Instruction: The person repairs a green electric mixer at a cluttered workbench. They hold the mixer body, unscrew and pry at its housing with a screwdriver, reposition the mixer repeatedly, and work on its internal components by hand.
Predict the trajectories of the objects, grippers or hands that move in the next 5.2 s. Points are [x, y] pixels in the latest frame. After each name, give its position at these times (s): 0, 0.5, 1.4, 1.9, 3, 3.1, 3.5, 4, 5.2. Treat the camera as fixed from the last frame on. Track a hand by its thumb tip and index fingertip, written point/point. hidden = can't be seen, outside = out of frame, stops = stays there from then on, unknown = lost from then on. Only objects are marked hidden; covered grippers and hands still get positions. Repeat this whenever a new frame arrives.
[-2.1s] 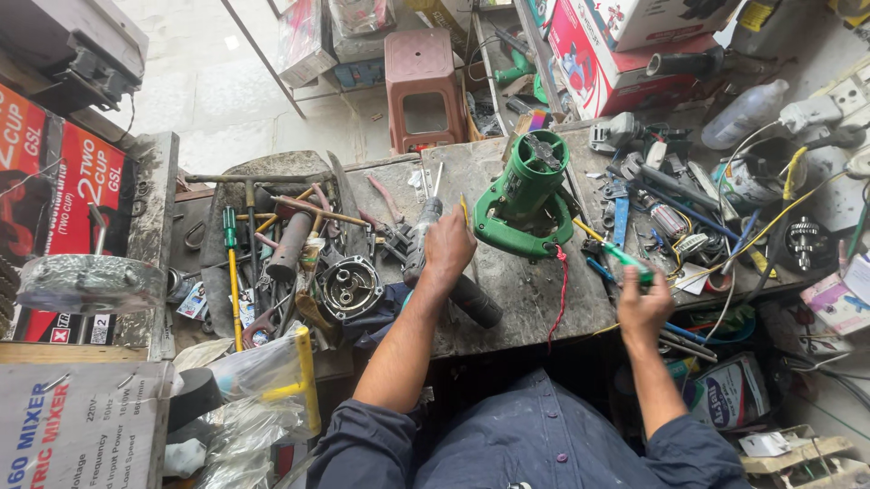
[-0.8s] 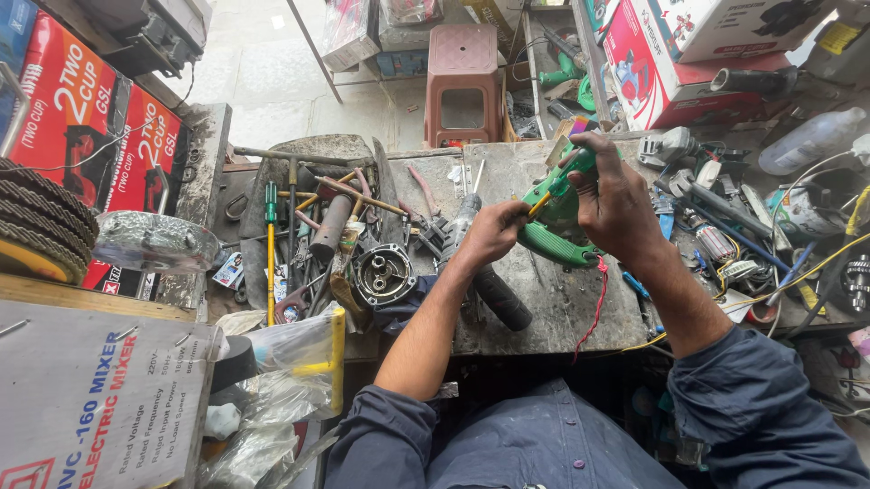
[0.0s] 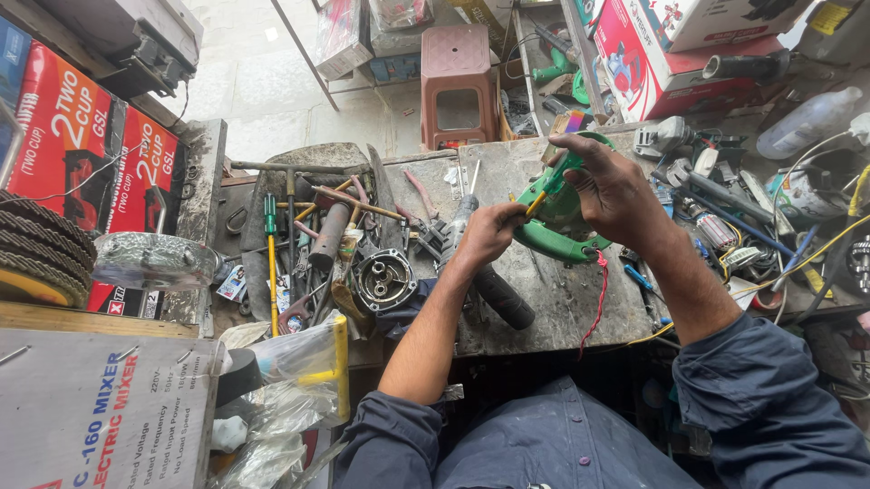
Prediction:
green mixer body with red wire: [559, 220] [558, 219] [568, 189] [571, 193] [579, 195] [583, 200] [571, 193] stops
left hand: [519, 221]/[528, 211] [518, 223]/[527, 214] [554, 144]/[554, 172] [574, 138]/[574, 150] [607, 141]/[599, 150] [621, 142]/[612, 147] [586, 139]/[580, 166] [569, 144]/[565, 154] [564, 147]/[562, 154]
right hand: [572, 177]/[555, 136] [559, 168]/[550, 147] [541, 259]/[558, 219] [541, 260]/[548, 220] [540, 263]/[552, 231] [537, 260]/[551, 231] [538, 261]/[548, 227] [538, 258]/[549, 224] [525, 246]/[533, 228]

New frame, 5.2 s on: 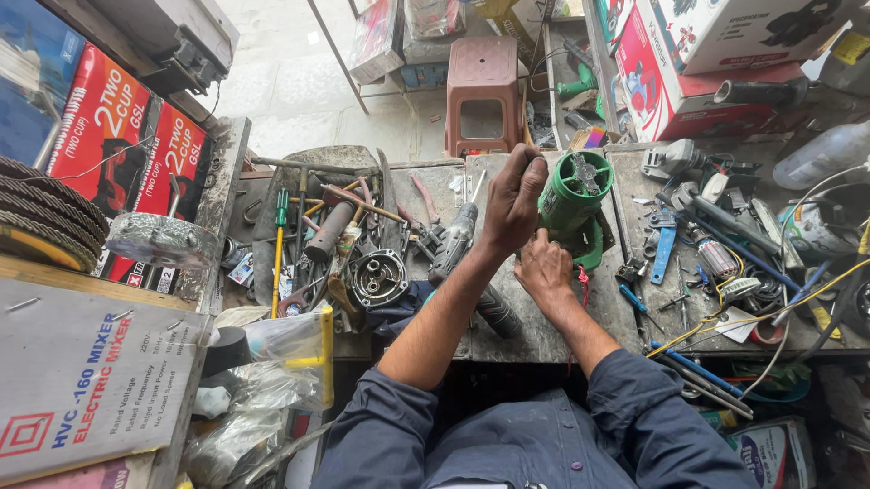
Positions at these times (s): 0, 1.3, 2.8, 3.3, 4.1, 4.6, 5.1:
left hand: [539, 164]/[540, 170] [527, 155]/[531, 168] [522, 161]/[532, 171] [517, 143]/[523, 161] [561, 164]/[556, 186] [534, 149]/[538, 169] [522, 144]/[534, 160]
right hand: [519, 257]/[529, 240] [522, 256]/[514, 220] [519, 256]/[527, 240] [523, 255]/[527, 205] [522, 252]/[532, 242] [523, 256]/[528, 208] [523, 253]/[522, 232]

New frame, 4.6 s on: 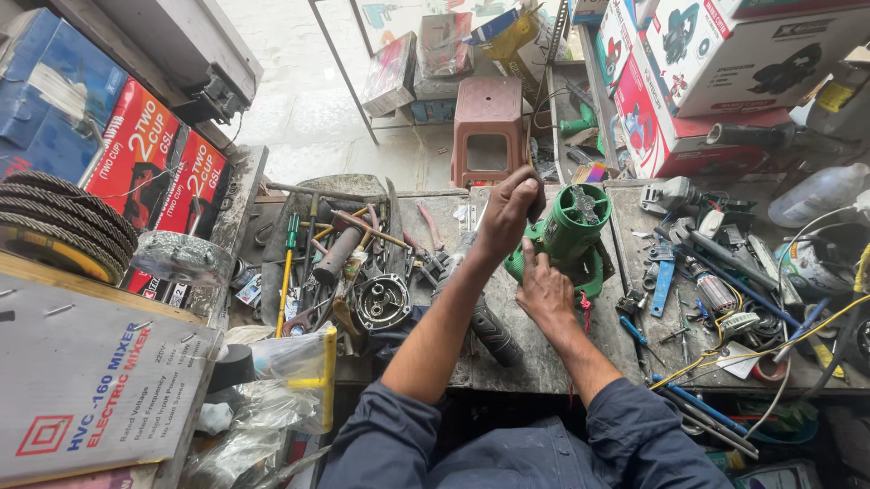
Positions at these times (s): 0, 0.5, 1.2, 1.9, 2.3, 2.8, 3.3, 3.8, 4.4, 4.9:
left hand: [533, 183]/[537, 202] [523, 179]/[534, 193] [509, 185]/[521, 199] [533, 170]/[528, 201] [527, 184]/[532, 202] [528, 186]/[535, 196] [543, 182]/[548, 197] [538, 184]/[542, 198] [539, 200]/[542, 204] [551, 196]/[545, 220]
right hand: [524, 286]/[529, 239] [525, 283]/[523, 262] [522, 285]/[528, 242] [522, 289]/[527, 236] [519, 283]/[530, 253] [519, 282]/[529, 265] [521, 283]/[529, 257] [522, 282]/[526, 264] [515, 281]/[531, 275] [522, 286]/[520, 255]

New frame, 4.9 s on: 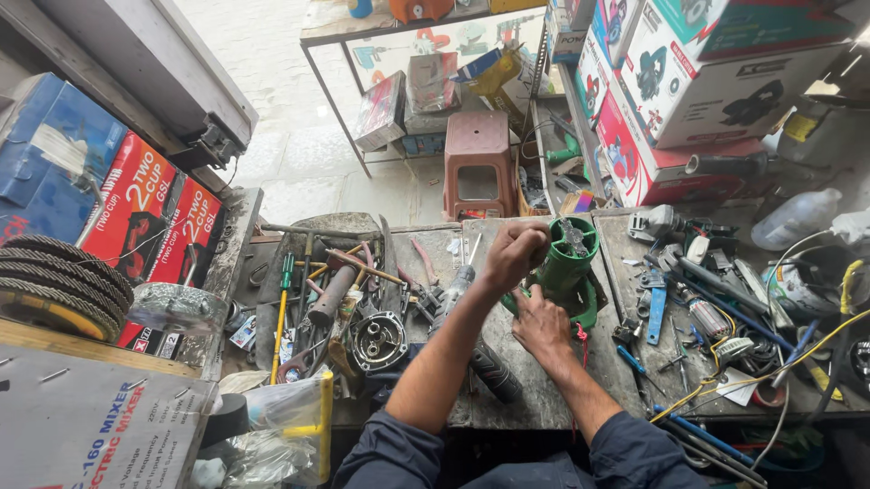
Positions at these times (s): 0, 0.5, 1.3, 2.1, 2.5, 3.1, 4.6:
left hand: [541, 232]/[536, 255] [535, 233]/[533, 256] [515, 224]/[521, 244] [503, 215]/[511, 237] [513, 219]/[521, 240] [528, 223]/[537, 231] [534, 226]/[540, 236]
right hand: [518, 318]/[515, 287] [519, 318]/[521, 301] [518, 314]/[517, 284] [520, 316]/[509, 271] [520, 315]/[515, 280] [519, 317]/[526, 301] [516, 319]/[525, 283]

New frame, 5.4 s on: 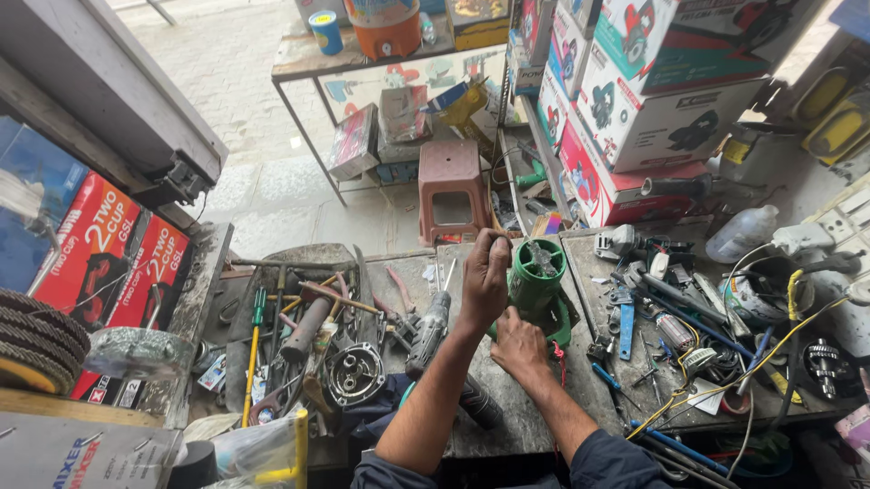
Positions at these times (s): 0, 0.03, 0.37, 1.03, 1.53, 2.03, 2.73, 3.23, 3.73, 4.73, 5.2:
green mixer body with red wire: [536, 287] [535, 287] [538, 288] [536, 289] [517, 299] [532, 290] stops
screwdriver with green handle and yellow shaft: hidden hidden hidden hidden [613, 305] [597, 322] [594, 324] [591, 319] [587, 317] [572, 319] [574, 317]
left hand: [501, 243]/[508, 254] [498, 242]/[507, 249] [494, 254]/[504, 271] [499, 265]/[505, 263] [586, 294]/[574, 271] [550, 355]/[541, 335] [546, 355]/[547, 340] [546, 355]/[549, 339] [547, 356]/[550, 337] [548, 363]/[541, 335] [545, 357]/[541, 339]
right hand: [497, 339]/[503, 322] [497, 339]/[503, 325] [494, 340]/[503, 323] [490, 336]/[504, 289] [596, 319]/[601, 305] [586, 325]/[597, 315] [603, 324]/[639, 289] [603, 318]/[618, 283] [603, 317]/[611, 284] [588, 313]/[590, 291] [594, 305]/[584, 284]

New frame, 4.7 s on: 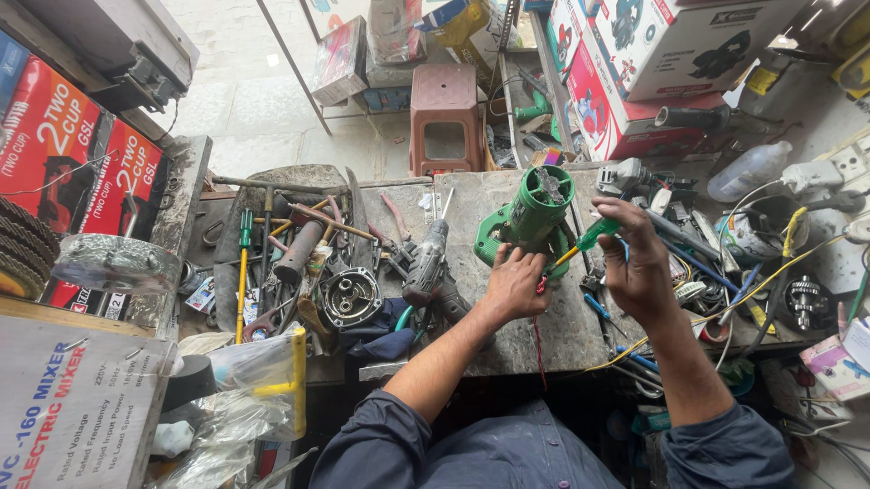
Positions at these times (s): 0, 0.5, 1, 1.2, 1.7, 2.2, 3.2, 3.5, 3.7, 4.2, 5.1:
right hand: [598, 238]/[606, 213] [606, 230]/[600, 207] [589, 235]/[590, 208] [604, 230]/[597, 206] [602, 231]/[596, 207] [599, 232]/[594, 212] [590, 235]/[587, 212] [592, 239]/[584, 213] [576, 244]/[579, 213] stops

